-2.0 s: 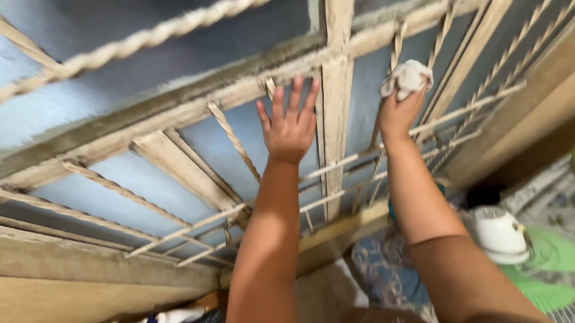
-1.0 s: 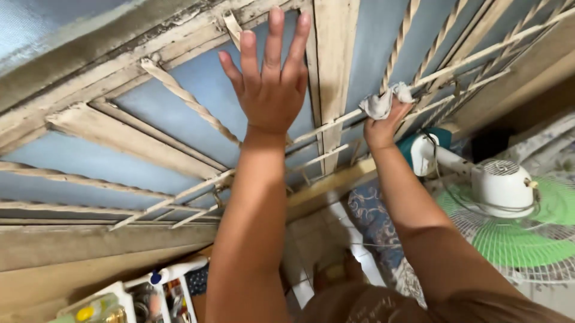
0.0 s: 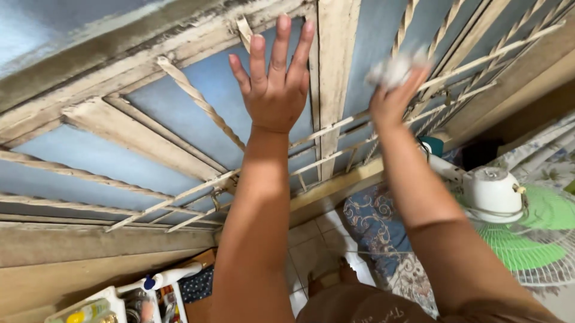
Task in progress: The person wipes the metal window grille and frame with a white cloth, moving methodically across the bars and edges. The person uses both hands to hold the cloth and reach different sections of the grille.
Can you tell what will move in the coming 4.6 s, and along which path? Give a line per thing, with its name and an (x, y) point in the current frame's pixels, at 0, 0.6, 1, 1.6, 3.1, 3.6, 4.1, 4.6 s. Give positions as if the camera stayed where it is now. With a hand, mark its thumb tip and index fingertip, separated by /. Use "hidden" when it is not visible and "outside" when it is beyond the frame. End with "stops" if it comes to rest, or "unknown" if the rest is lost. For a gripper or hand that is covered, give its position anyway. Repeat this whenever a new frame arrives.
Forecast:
white cloth: (395, 70) (364, 105) (375, 73) outside (462, 17) outside outside hidden
left hand: (294, 58)/(310, 26) (290, 50)/(307, 24) (293, 54)/(307, 23) (394, 96)/(404, 72) (377, 151)/(362, 144) (370, 156)/(361, 145) (373, 155)/(363, 144) (374, 151)/(355, 144)
right hand: (390, 83)/(409, 54) (342, 119)/(351, 97) (352, 101)/(363, 93) outside outside (424, 25)/(469, 5) outside unknown

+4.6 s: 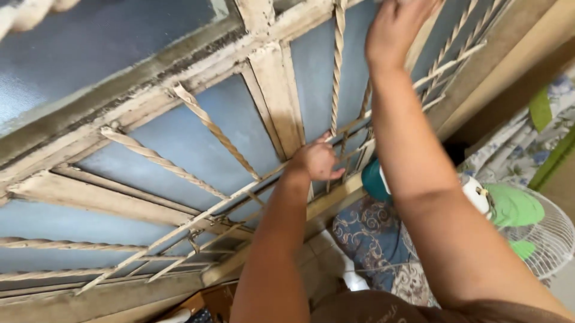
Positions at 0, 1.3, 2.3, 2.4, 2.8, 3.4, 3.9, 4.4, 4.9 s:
white cloth: hidden (376, 87) (398, 149) (402, 150) (435, 109) (439, 36) (400, 59) (392, 66) (401, 48)
left hand: (343, 172)/(325, 166) (341, 171)/(330, 163) (387, 144)/(379, 134) (389, 138)/(383, 131) (371, 59)/(377, 29) (350, 41)/(392, 12) (360, 38)/(393, 11) (373, 42)/(395, 13) (361, 37)/(393, 16)

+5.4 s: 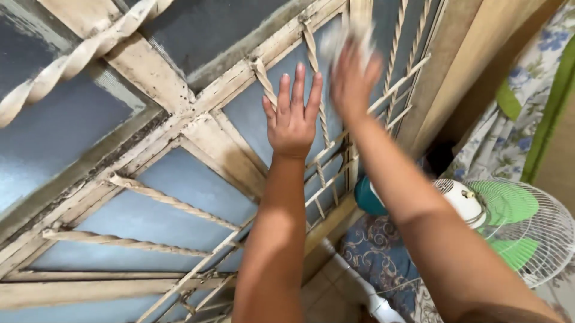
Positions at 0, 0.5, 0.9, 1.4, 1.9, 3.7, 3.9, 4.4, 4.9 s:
white cloth: (346, 39) (341, 31) (359, 107) (361, 104) (363, 89) (378, 150) (381, 139) (392, 74) outside
right hand: (336, 69)/(345, 50) (333, 65)/(330, 43) (373, 97)/(373, 87) (362, 101)/(376, 81) (360, 94)/(371, 76) (383, 136)/(383, 131) (393, 128)/(390, 121) (405, 65)/(421, 56) outside

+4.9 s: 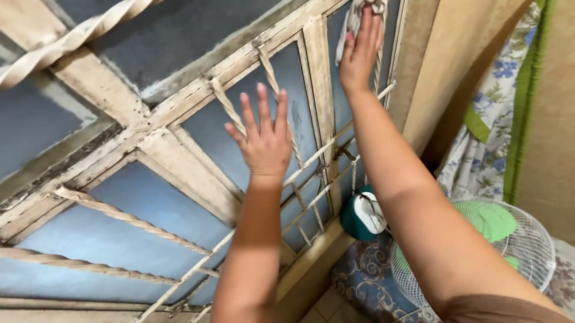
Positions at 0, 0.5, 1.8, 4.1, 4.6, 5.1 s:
white cloth: (356, 20) outside (361, 93) (386, 34) (380, 12) (385, 39)
left hand: (284, 115)/(286, 88) (309, 80)/(311, 53) (303, 81)/(308, 54) (304, 87)/(305, 62) (301, 85)/(304, 60) (306, 87)/(309, 60)
right hand: (352, 33)/(370, 11) (355, 13)/outside (350, 97)/(368, 83) (379, 40)/(398, 27) (381, 20)/(402, 8) unknown

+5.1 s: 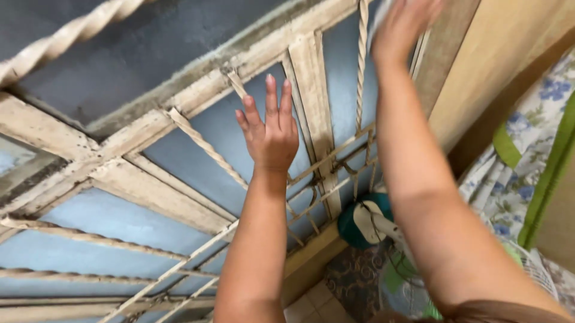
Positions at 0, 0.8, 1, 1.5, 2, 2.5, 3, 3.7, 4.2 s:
white cloth: (403, 41) (406, 85) (426, 15) (407, 81) (377, 88) (385, 27) (323, 41) (331, 36) (353, 103)

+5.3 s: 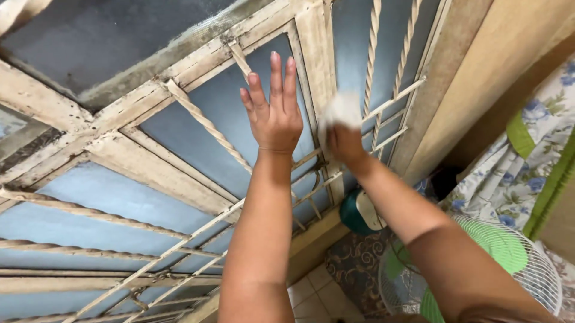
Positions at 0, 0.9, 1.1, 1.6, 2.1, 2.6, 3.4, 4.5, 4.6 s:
white cloth: (341, 113) (319, 4) outside (385, 84) (412, 92) (411, 101) (404, 103) (387, 112) (374, 128)
right hand: (332, 129)/(328, 124) (328, 11)/outside outside (376, 99)/(375, 98) (401, 102)/(408, 93) (405, 100)/(410, 98) (410, 97)/(417, 101) (390, 110)/(397, 113) (377, 124)/(386, 124)

